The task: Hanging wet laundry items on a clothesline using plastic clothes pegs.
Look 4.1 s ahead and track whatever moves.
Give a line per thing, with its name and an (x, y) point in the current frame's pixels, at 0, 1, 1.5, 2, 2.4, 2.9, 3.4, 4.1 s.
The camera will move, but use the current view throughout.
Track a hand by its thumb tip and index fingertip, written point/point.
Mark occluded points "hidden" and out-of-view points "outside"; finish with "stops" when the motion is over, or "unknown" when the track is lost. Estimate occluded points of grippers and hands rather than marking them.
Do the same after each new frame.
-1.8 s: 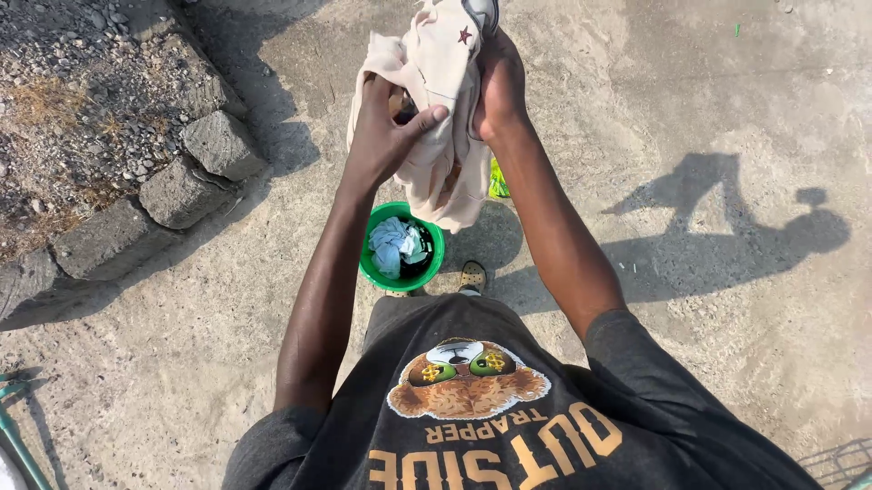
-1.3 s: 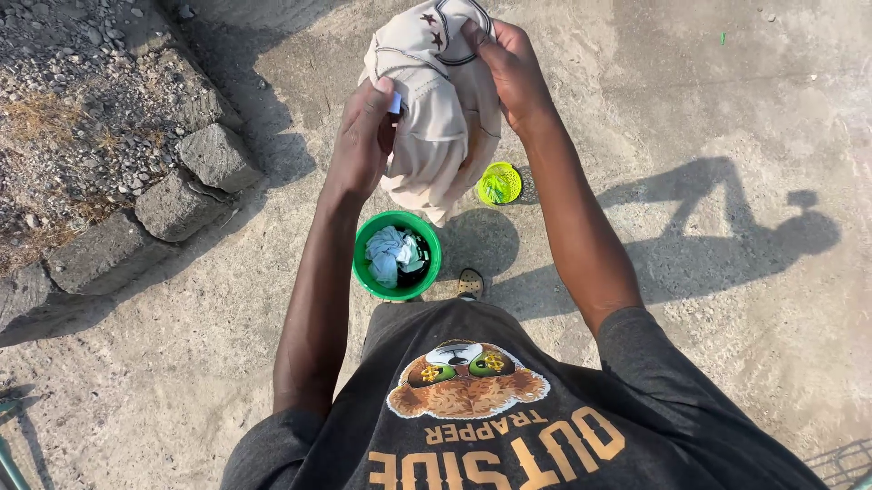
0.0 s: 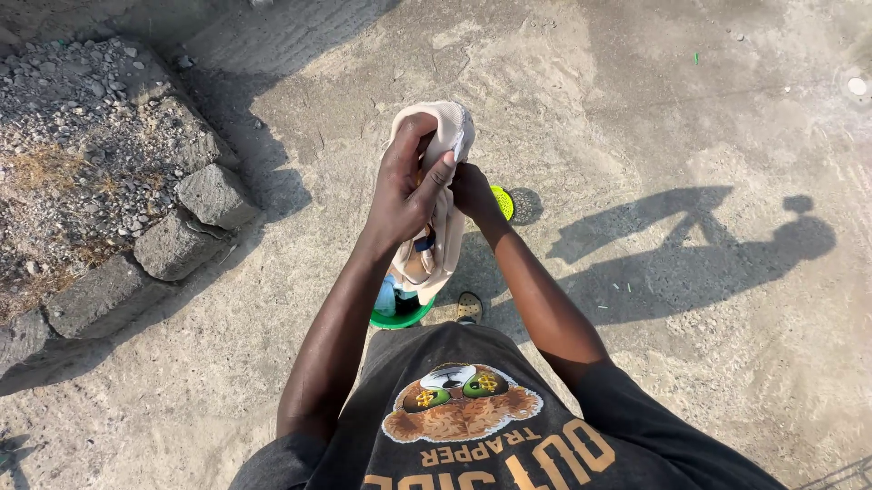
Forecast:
beige T-shirt: (439, 211) (427, 197) (406, 207) (408, 201) (402, 211) (410, 192) (459, 121) (428, 166)
left hand: (454, 155)/(449, 122) (328, 66)/(282, 26) (391, 82)/(394, 53) (418, 116)/(445, 98) (346, 92)/(358, 67) (327, 46)/(318, 33) (469, 223)/(442, 185) (282, 100)/(294, 121)
right hand: (439, 179)/(437, 172) (541, 121)/(539, 114) (443, 190)/(423, 168) (416, 198)/(412, 188) (444, 191)/(437, 183) (455, 71)/(432, 70) (532, 43)/(519, 14) (565, 104)/(566, 72)

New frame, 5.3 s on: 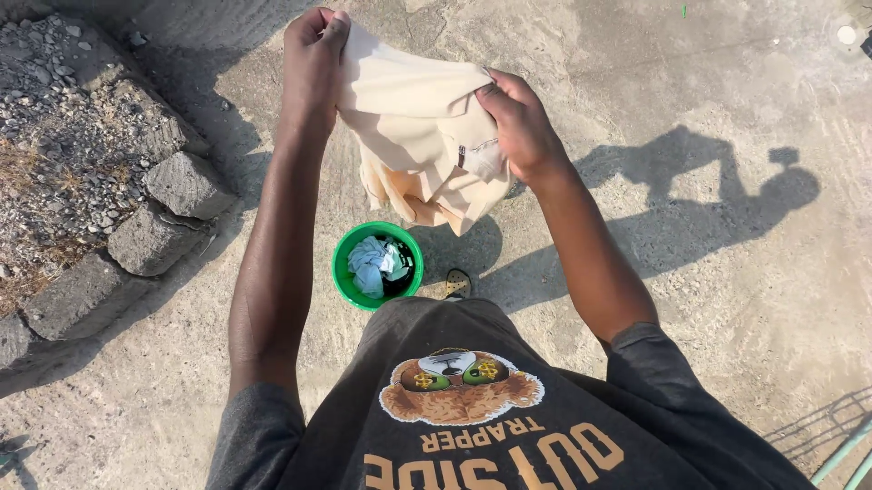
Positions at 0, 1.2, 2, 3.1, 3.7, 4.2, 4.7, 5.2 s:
beige T-shirt: (420, 136) (446, 137) (452, 102) (448, 103) (408, 100) (403, 80) (415, 44) (428, 80)
left hand: (341, 9)/(350, 33) (325, 54)/(325, 46) (298, 109)/(304, 56) (243, 83)/(251, 43) (147, 108)/(173, 122) (124, 70)/(143, 72) outside (340, 78)/(323, 51)
right hand: (475, 95)/(451, 94) (565, 70)/(576, 75) outside outside outside outside outside outside

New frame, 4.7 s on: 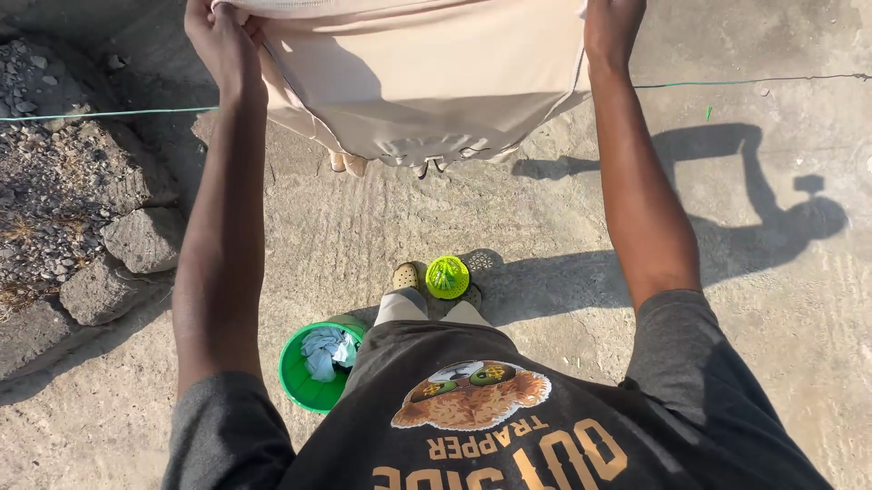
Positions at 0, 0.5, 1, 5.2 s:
beige T-shirt: (422, 82) (428, 116) (432, 159) hidden
left hand: outside (348, 98)/(337, 72) (404, 128)/(395, 133) unknown
right hand: outside (533, 57)/(541, 28) (494, 137)/(488, 119) unknown

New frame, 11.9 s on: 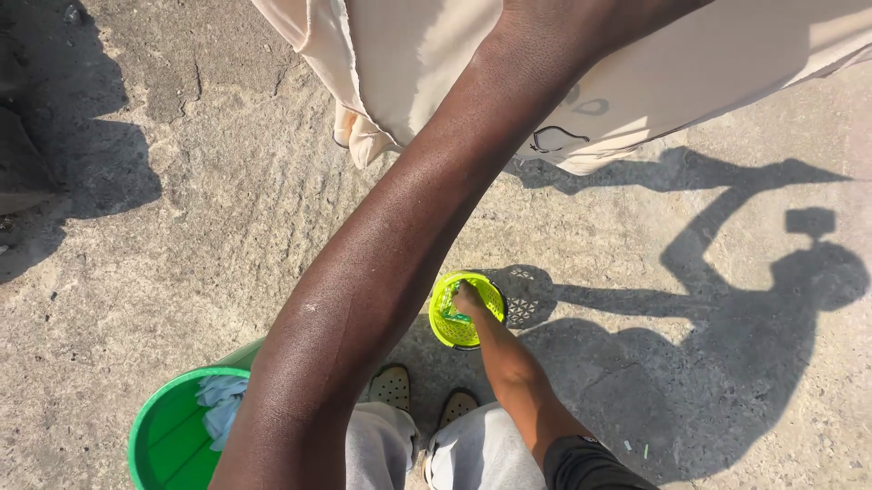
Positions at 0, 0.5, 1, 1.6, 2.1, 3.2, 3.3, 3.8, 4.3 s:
beige T-shirt: hidden hidden hidden (386, 103) (231, 98) (336, 57) (332, 49) (254, 36) (254, 56)
bunch of green and yellow clothes pegs: (458, 304) (456, 288) (462, 265) (531, 198) (483, 79) (638, 44) (644, 47) (615, 43) (612, 55)
right hand: (451, 292)/(459, 283) (452, 272)/(451, 277) (464, 233)/(452, 238) (515, 187)/(514, 159) (466, 43)/(479, 3) (625, 24)/(619, 34) (635, 23)/(621, 32) (603, 23)/(592, 21) (594, 40)/(589, 31)

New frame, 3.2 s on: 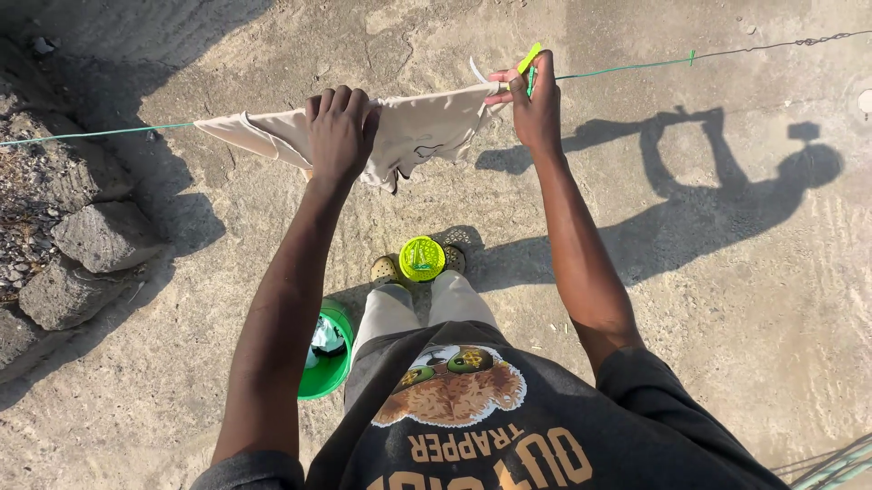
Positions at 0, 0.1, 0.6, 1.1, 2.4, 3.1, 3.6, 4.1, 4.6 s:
beige T-shirt: (388, 133) (386, 131) (356, 138) (357, 146) (354, 142) (359, 145) (356, 145) (358, 158) (361, 153)
bunch of green and yellow clothes pegs: (529, 69) (530, 70) (513, 75) (512, 82) (518, 124) (530, 124) (523, 93) (513, 90) (504, 101)
left hand: (376, 110)/(362, 107) (362, 113)/(354, 103) (455, 95)/(455, 99) (450, 102)/(450, 99) (451, 98)/(450, 97) (473, 99)/(476, 94) (468, 107)/(470, 101) (470, 108)/(475, 102) (474, 107)/(480, 104)
right hand: (513, 66)/(520, 67) (515, 65)/(519, 67) (498, 72)/(500, 70) (498, 80)/(497, 76) (514, 104)/(499, 105) (531, 105)/(510, 120) (519, 81)/(512, 88) (510, 78)/(512, 81) (494, 89)/(498, 95)

